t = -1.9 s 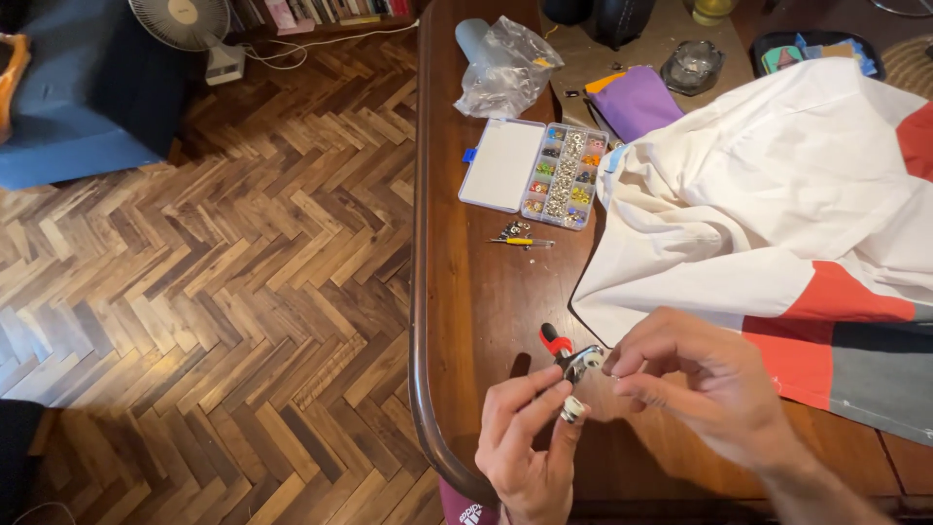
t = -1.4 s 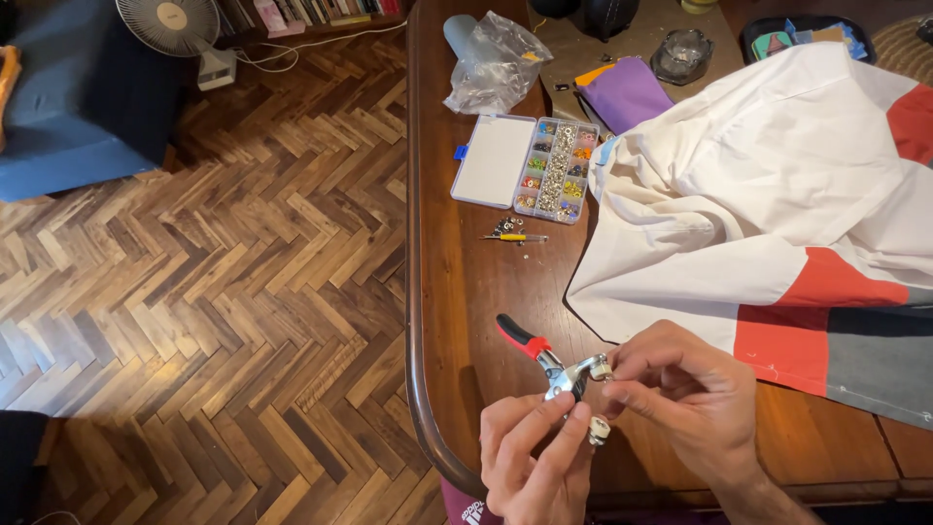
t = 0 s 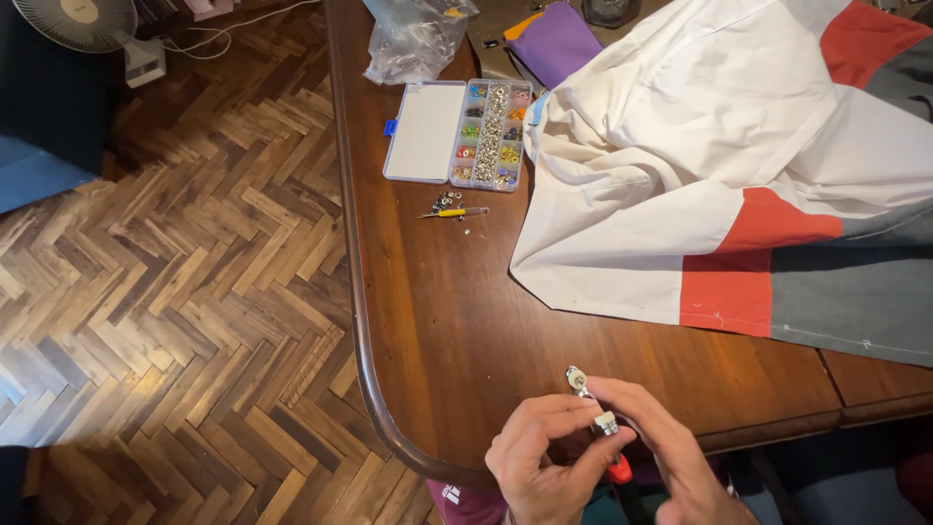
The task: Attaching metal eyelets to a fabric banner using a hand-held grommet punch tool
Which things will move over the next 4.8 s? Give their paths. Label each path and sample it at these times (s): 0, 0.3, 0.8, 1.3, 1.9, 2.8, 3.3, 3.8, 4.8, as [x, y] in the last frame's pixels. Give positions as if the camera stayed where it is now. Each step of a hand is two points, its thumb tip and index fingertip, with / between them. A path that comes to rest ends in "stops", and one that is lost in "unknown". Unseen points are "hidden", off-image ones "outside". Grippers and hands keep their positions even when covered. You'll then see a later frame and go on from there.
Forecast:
red-handled grommet punch pliers: [601, 420] [624, 436] [635, 399] [610, 389] [591, 386] [594, 384] [597, 387] [591, 385] [585, 374]
white, red and gray fabric banner: [744, 175] [744, 175] [744, 175] [720, 171] [702, 169] [715, 183] [722, 189] [722, 189] [741, 197]
left hand: [634, 428]/[595, 415] [649, 422]/[620, 408] [550, 322]/[545, 313] [558, 290]/[558, 295] [566, 287]/[572, 290] [569, 297]/[575, 297] [566, 345]/[530, 341] [612, 455]/[557, 478] [606, 444]/[561, 456]
right hand: [670, 509]/[593, 388] [596, 495]/[572, 406] [640, 413]/[595, 388] [586, 412]/[576, 380] [564, 387]/[558, 380] [561, 391]/[569, 393] [562, 392]/[573, 400] [547, 391]/[570, 396] [532, 361]/[574, 396]

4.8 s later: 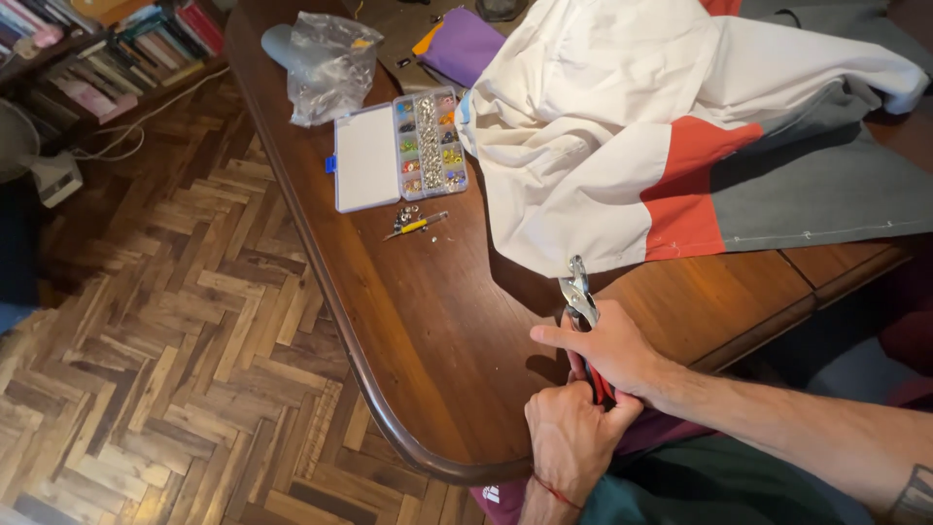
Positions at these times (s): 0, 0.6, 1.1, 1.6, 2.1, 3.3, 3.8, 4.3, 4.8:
red-handled grommet punch pliers: [586, 332] [585, 335] [608, 329] [622, 332] [624, 331] [697, 430] [636, 354] [626, 343] [626, 339]
white, red and gray fabric banner: [671, 128] [668, 133] [683, 124] [687, 99] [689, 96] [636, 120] [654, 121] [660, 119] [667, 129]
left hand: [625, 393]/[587, 418] [624, 391]/[593, 410] [672, 395]/[591, 417] [580, 271]/[578, 249] [601, 258]/[598, 251] [618, 273]/[636, 261] [614, 294]/[619, 289] [590, 293]/[600, 292] [602, 294]/[609, 294]
right hand: [533, 334]/[582, 354] [540, 323]/[579, 355] [583, 321]/[582, 334] [594, 356]/[585, 336] [595, 354]/[580, 338] outside [616, 353]/[583, 355] [597, 342]/[629, 361] [593, 339]/[621, 363]

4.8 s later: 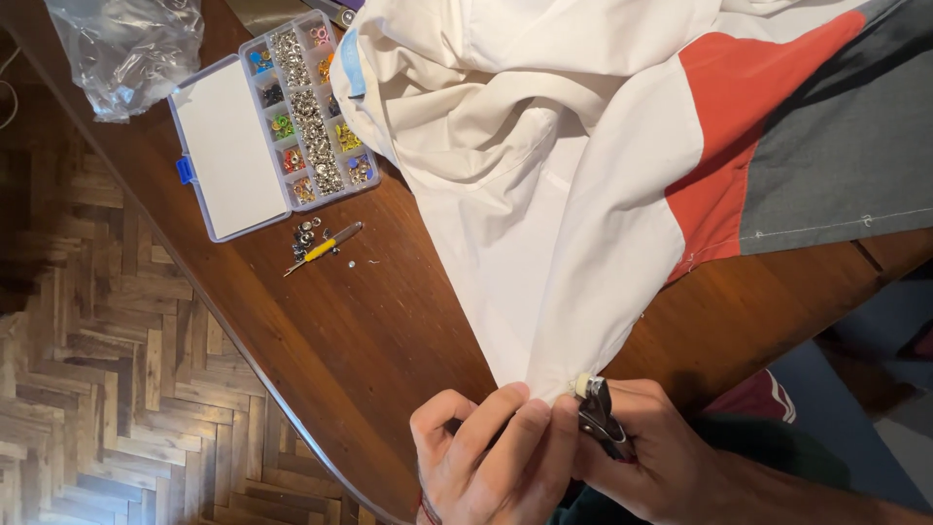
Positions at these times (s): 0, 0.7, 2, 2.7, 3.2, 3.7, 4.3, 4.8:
red-handled grommet punch pliers: [602, 423] [599, 421] [588, 405] [587, 384] [597, 363] [602, 412] [670, 431] [666, 440]
white, red and gray fabric banner: [649, 114] [646, 118] [677, 90] [678, 76] [670, 69] [679, 70] [713, 66] [718, 62]
left hand: [560, 397]/[569, 404] [555, 405]/[570, 407] [651, 486]/[647, 461] [575, 383]/[606, 398] [572, 369]/[596, 384] [543, 382]/[579, 396] [614, 453]/[568, 449] [548, 358]/[565, 340]
right hand: [557, 435]/[597, 454] [555, 433]/[599, 451] [528, 418]/[569, 457] [577, 417]/[567, 451] [554, 387]/[582, 438] [580, 463]/[551, 466] [638, 472]/[579, 451] [674, 485]/[634, 473]

